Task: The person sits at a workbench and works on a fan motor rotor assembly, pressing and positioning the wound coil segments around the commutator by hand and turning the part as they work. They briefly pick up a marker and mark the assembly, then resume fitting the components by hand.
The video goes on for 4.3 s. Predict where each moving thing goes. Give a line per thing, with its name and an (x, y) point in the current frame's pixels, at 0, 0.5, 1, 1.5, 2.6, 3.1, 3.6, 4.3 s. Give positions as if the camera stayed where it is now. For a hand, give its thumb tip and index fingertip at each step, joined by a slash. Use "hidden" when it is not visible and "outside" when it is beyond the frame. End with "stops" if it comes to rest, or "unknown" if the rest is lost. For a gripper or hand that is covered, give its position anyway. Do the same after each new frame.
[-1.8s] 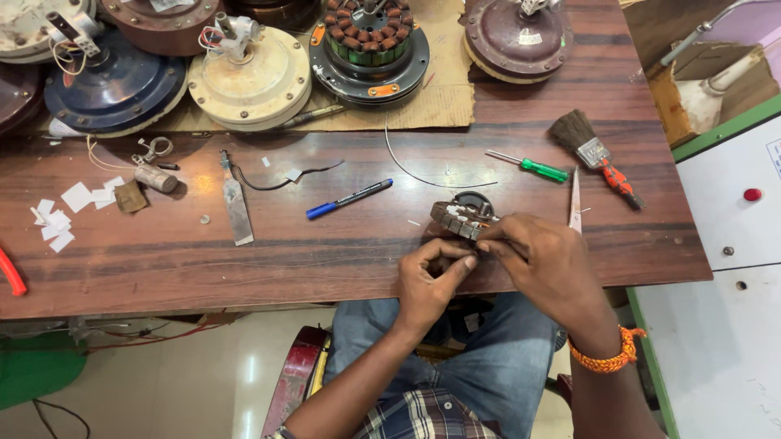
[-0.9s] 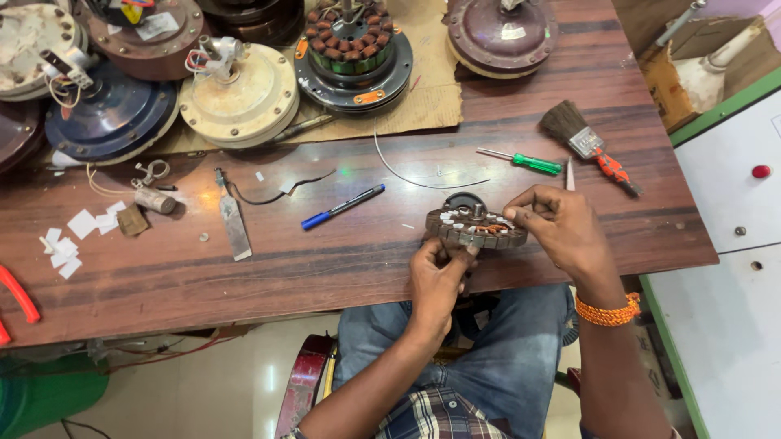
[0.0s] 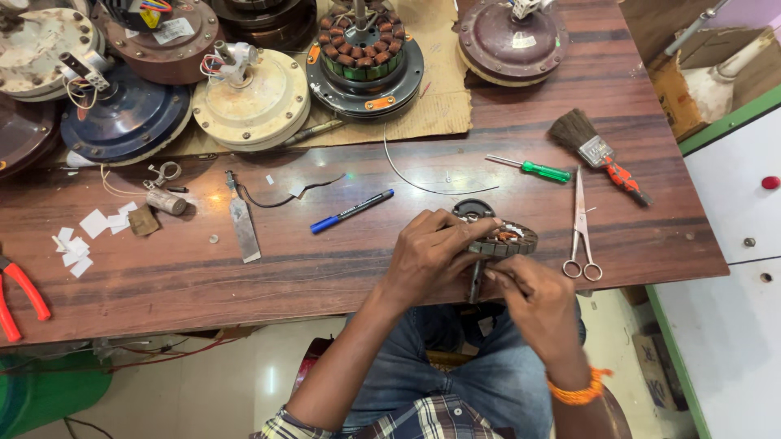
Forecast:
left hand: (480, 255)/(492, 219) (485, 281)/(480, 271) (483, 263)/(484, 261) (479, 261)/(476, 256) (474, 274)/(485, 263) (479, 262)/(476, 261) (482, 252)/(479, 248) (484, 256)/(497, 227)
right hand: (494, 272)/(497, 264) (505, 298)/(506, 289) (493, 222)/(499, 214) (530, 208)/(532, 208) (493, 293)/(494, 284) (495, 228)/(503, 221) (535, 204)/(541, 201) (519, 289)/(516, 281)

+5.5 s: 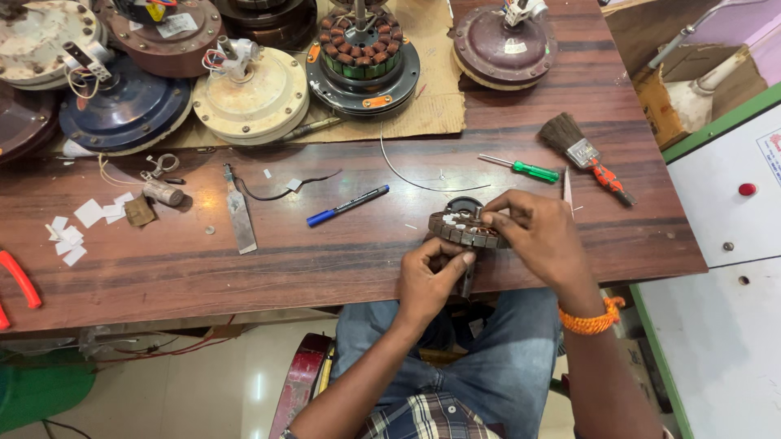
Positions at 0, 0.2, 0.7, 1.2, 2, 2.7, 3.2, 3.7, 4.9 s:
round fan motor stator with shaft and copper windings: (471, 230) (479, 233) (486, 233) (488, 233) (487, 234) (480, 229) (470, 215) stops
black marker with blue cap: (348, 205) (348, 205) (348, 205) (348, 205) (348, 205) (348, 205) (348, 205) (348, 205) (481, 334)
left hand: (470, 255)/(466, 256) (471, 250)/(468, 247) (479, 255)/(494, 226) (478, 253)/(489, 225) (470, 254)/(488, 225) (455, 231)/(473, 215) (456, 243)/(465, 192) (316, 235)/(316, 226) (445, 354)/(447, 336)
right hand: (489, 217)/(491, 211) (508, 204)/(513, 203) (529, 241)/(525, 239) (510, 262)/(511, 254) (507, 263)/(507, 261) (479, 263)/(474, 255) (465, 261)/(463, 255) (547, 260)/(547, 250) (454, 346)/(441, 314)

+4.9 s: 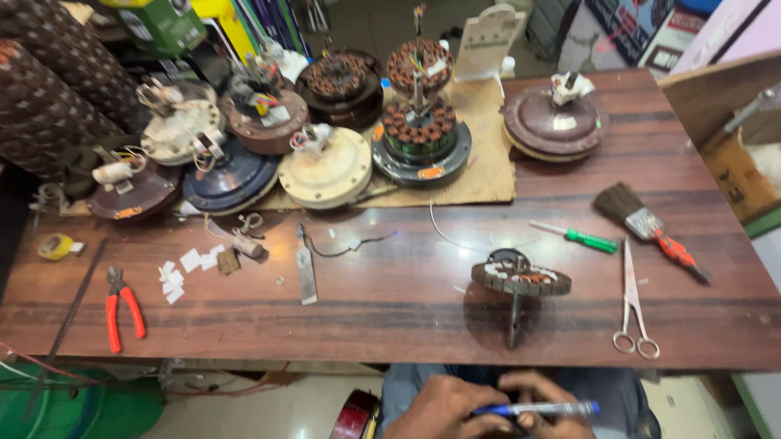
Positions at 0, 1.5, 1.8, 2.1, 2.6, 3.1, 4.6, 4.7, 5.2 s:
round fan motor stator with shaft and copper windings: (521, 280) (521, 280) (525, 278) (536, 281) (537, 284) (539, 286) (535, 283) (535, 281) (527, 280)
black marker with blue cap: (537, 409) hidden hidden (691, 438) (650, 361) (611, 315) (620, 317) (642, 332) (557, 333)
left hand: (498, 426)/(500, 407) (424, 279)/(440, 276) (482, 286)/(484, 267) (516, 309)/(519, 271) (527, 310)/(524, 272) (536, 304)/(533, 277) (539, 300)/(536, 273) (539, 303)/(536, 274) (545, 328)/(525, 250)

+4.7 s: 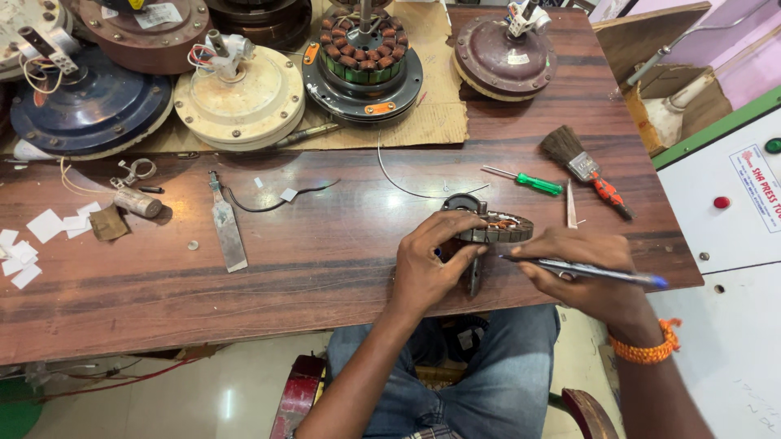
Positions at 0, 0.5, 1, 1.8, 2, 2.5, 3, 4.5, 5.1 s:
black marker with blue cap: (586, 271) (507, 278) (484, 256) (324, 197) (325, 188) (342, 188) stops
left hand: (482, 249)/(481, 220) (488, 273)/(472, 195) (466, 276)/(450, 206) (314, 225)/(326, 199) (314, 222)/(328, 193) (337, 212)/(338, 166) (356, 245)/(367, 219) (434, 233)/(453, 209) (434, 227)/(449, 206)
right hand: (523, 266)/(523, 250) (473, 274)/(472, 257) (456, 269)/(458, 256) (510, 270)/(500, 274) (513, 260)/(502, 271) (513, 268)/(502, 276) (529, 297)/(519, 306) (466, 252)/(468, 240) (461, 256)/(463, 241)

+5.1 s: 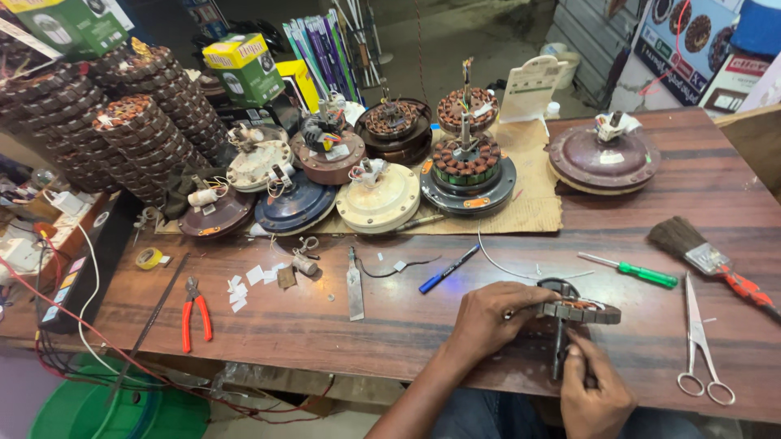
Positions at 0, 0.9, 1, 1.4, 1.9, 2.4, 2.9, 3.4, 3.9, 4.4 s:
left hand: (538, 311)/(553, 291) (533, 349)/(567, 337) (537, 353)/(567, 337) (557, 365)/(563, 345) (560, 332)/(562, 334) (577, 337)/(585, 301) (575, 332)/(589, 295) (561, 352)/(575, 338) (573, 336)/(565, 336) (568, 328)/(563, 335)
right hand: (576, 349)/(577, 333) (578, 361)/(576, 344) (580, 372)/(578, 351) (591, 377)/(595, 366) (581, 287)/(582, 281) (650, 308)/(648, 308) (614, 351)/(614, 343) (589, 366)/(593, 356) (582, 298)/(588, 294) (577, 291)/(581, 293)

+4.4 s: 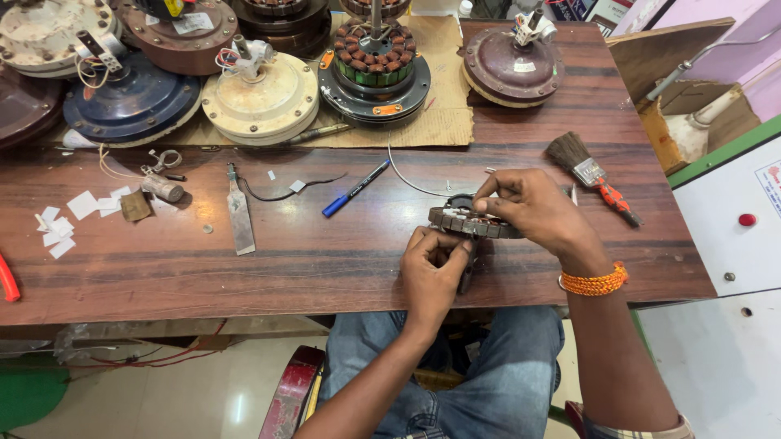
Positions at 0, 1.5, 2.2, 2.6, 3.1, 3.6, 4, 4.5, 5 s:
left hand: (468, 244)/(462, 250) (475, 248)/(497, 218) (475, 277)/(493, 252) (474, 260)/(468, 255) (473, 247)/(470, 249) (475, 242)/(467, 235) (471, 244)/(489, 214) (471, 248)/(486, 219) (451, 240)/(480, 206)
right hand: (477, 207)/(480, 209) (535, 275)/(531, 270) (483, 289)/(481, 281) (500, 254)/(504, 247) (483, 209)/(484, 206) (517, 208)/(516, 206) (529, 224)/(528, 232) (493, 267)/(495, 261) (469, 270)/(466, 263)

